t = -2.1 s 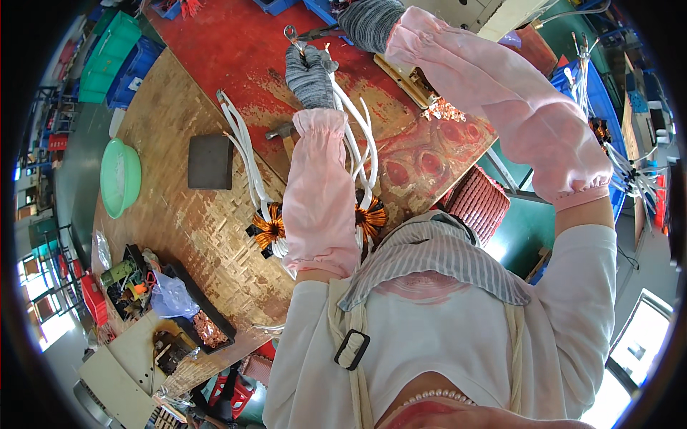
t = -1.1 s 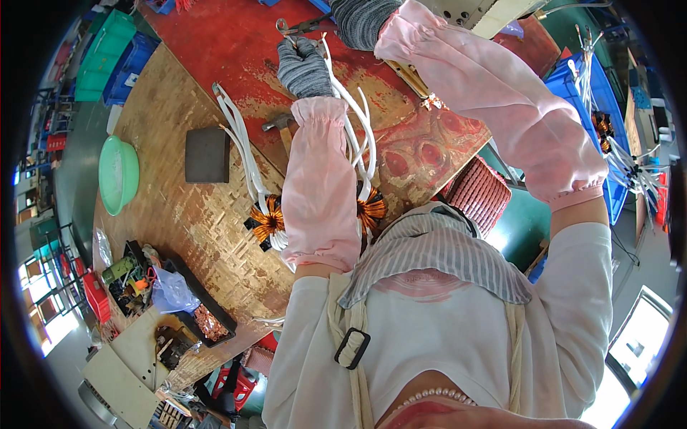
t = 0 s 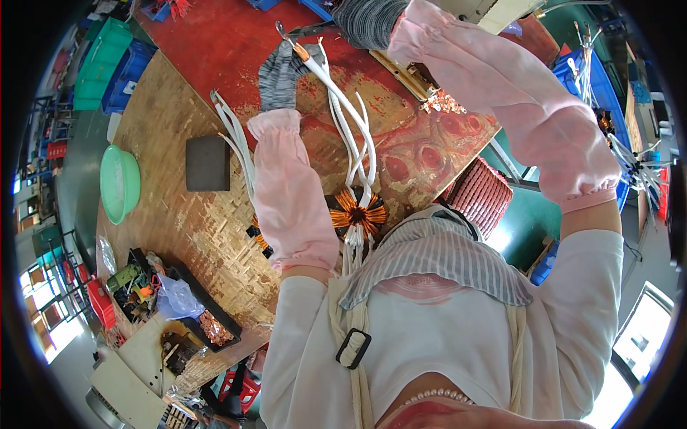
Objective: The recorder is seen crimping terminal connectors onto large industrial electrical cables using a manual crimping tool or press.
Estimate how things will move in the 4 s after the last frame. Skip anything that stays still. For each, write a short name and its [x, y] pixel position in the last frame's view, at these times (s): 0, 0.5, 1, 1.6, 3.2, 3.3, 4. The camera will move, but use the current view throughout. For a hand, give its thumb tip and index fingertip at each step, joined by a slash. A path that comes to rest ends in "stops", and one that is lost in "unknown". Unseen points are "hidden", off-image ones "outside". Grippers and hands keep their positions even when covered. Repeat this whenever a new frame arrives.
red-handled pliers: [322, 29] [319, 42] [317, 45] [312, 46] [328, 27] [325, 28] [320, 29]
left hand: [285, 47]/[295, 43] [273, 59]/[289, 50] [271, 61]/[288, 49] [269, 61]/[282, 53] [280, 52]/[294, 49] stops
right hand: [360, 31]/[362, 28] [346, 47]/[351, 42] [351, 52]/[352, 46] [340, 50]/[341, 46] [347, 35]/[359, 27] [349, 35]/[362, 28] [355, 25]/[360, 23]

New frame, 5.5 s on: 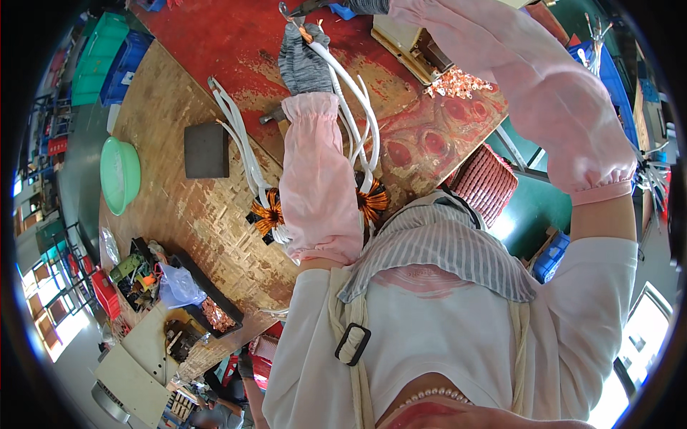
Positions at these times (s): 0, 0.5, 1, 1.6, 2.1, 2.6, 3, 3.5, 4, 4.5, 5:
red-handled pliers: [317, 4] [324, 8] [328, 1] [310, 17] [316, 7] [333, 4] [334, 5] [322, 5] [334, 3] [330, 5] [314, 41]
left hand: [286, 32]/[299, 21] [290, 28]/[302, 24] [298, 22]/[308, 23] [272, 42]/[293, 35] [289, 27]/[310, 26] [295, 25]/[308, 17] [318, 22]/[317, 15] [315, 19]/[304, 17] [316, 20]/[306, 16] [322, 15]/[308, 14] [299, 25]/[295, 22]
right hand: [355, 8]/[359, 4] [361, 9]/[365, 4] [358, 9]/[364, 5] [336, 11]/[335, 2] [329, 0]/outside [355, 7]/outside [363, 17]/[369, 10] [349, 19]/[355, 13] [364, 15]/[370, 11] [353, 16]/[354, 7] [327, 44]/[330, 30]

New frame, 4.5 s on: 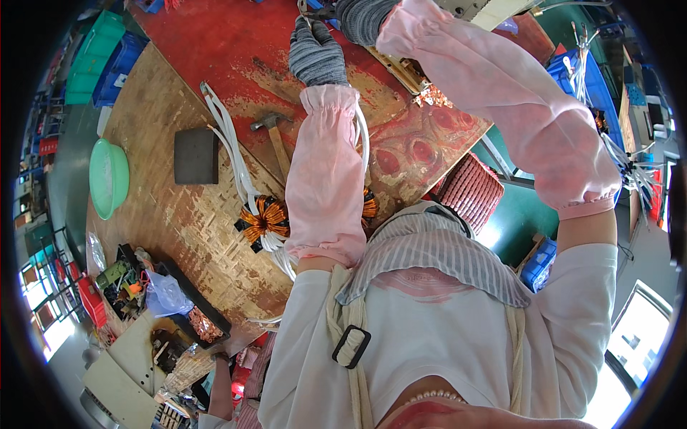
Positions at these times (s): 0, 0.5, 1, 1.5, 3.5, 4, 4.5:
copper coil with white cables: [369, 206] [362, 208] [356, 207] [358, 204] [347, 206] [362, 200] [343, 208]
red-handled pliers: [327, 13] [309, 48] [432, 182] [434, 176] [454, 149] [504, 79] [495, 61]
left hand: [319, 23]/[305, 21] [295, 31]/[292, 28] [272, 42]/[280, 35] [278, 39]/[285, 32] [290, 77]/[280, 63] [360, 200]/[343, 180] [359, 244]/[341, 231]
right hand: [349, 24]/[350, 16] [322, 51]/[326, 37] [425, 195]/[420, 187] [426, 195]/[428, 188] [447, 162]/[447, 155] [498, 89]/[511, 87] [433, 153]/[429, 147]

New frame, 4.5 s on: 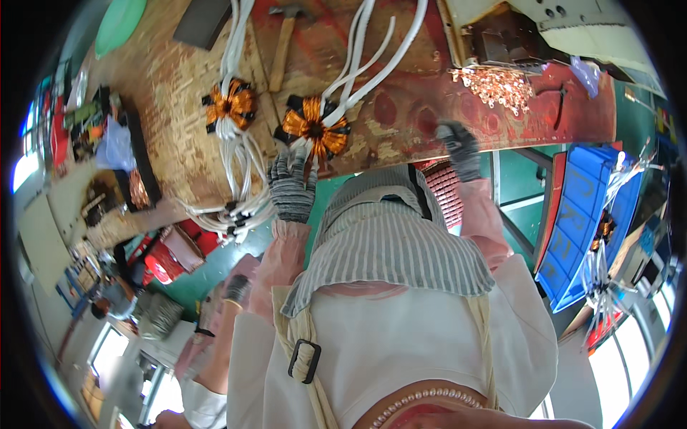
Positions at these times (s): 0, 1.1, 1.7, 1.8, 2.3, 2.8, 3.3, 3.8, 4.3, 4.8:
copper coil with white cables: [316, 128] [319, 125] [317, 125] [319, 124] [317, 119] [326, 121] [319, 122] [327, 125] [352, 134] [295, 135]
left hand: [312, 172]/[300, 150] [331, 210]/[331, 207] [342, 220]/[343, 219] [344, 220]/[344, 219] [324, 260]/[330, 266] [316, 170]/[313, 150] [303, 168]/[286, 150] [320, 173]/[308, 153] [367, 90]/[343, 54] [317, 49]/[322, 33]
right hand: [440, 132]/[440, 123] [339, 170]/[332, 171] [327, 179]/[318, 181] [332, 178]/[321, 179] [325, 195]/[319, 192] [338, 195]/[332, 195] [332, 163]/[323, 175] [351, 175]/[343, 188] [332, 185]/[331, 199] [311, 216]/[299, 206]

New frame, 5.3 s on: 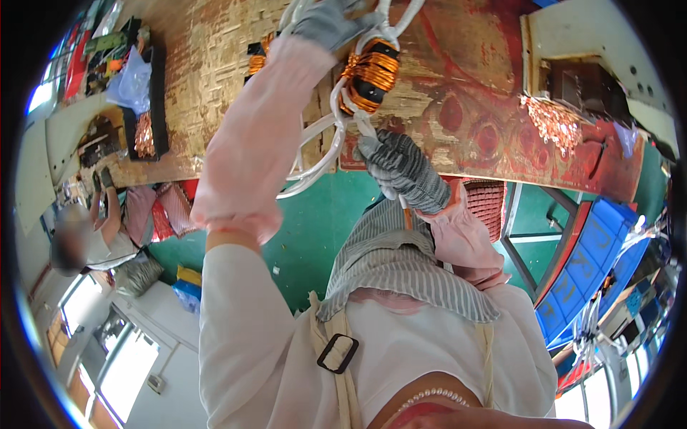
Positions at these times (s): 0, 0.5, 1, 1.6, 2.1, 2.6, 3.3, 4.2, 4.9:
copper coil with white cables: [370, 77] [362, 67] [361, 73] [358, 81] [362, 76] [356, 72] [397, 76] [426, 91] [366, 76]
left hand: [372, 27]/[370, 12] [332, 199]/[303, 165] [338, 197]/[319, 166] [355, 205]/[341, 189] [364, 195]/[340, 170] [407, 185]/[404, 171] [395, 181]/[398, 176] [415, 78]/[432, 77] [366, 67]/[392, 57]
right hand: [367, 141]/[365, 158] [399, 103]/[392, 119] [402, 101]/[393, 120] [420, 97]/[406, 116] [346, 154]/[347, 163] [372, 166]/[360, 152] [426, 156]/[419, 145] [430, 169]/[436, 159] [427, 208]/[419, 209]

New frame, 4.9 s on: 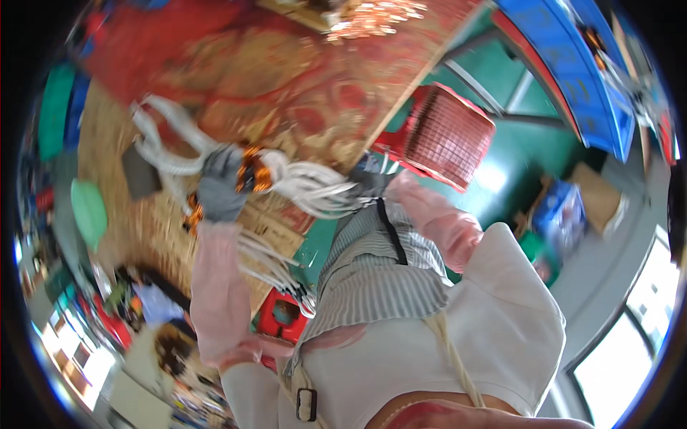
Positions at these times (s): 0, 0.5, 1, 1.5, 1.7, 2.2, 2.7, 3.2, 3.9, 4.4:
copper coil with white cables: [253, 169] [251, 149] [258, 125] [321, 81] [315, 62] [323, 59] [300, 75] [279, 77] [333, 54] [309, 50]
left hand: [241, 169]/[239, 151] [246, 155]/[231, 129] [256, 128]/[243, 113] [304, 87]/[290, 55] [321, 98]/[309, 62] [368, 81]/[358, 58] [370, 59]/[357, 72] [349, 53]/[335, 68] [382, 54]/[347, 51] [336, 57]/[309, 52]
right hand: [406, 187]/[405, 193] [362, 168]/[369, 175] [360, 115]/[369, 119] [423, 76]/[427, 78] [420, 69]/[424, 68] [397, 84]/[394, 84] [428, 58]/[414, 72] [408, 67]/[389, 62] [422, 21]/[416, 31] outside/[387, 14]

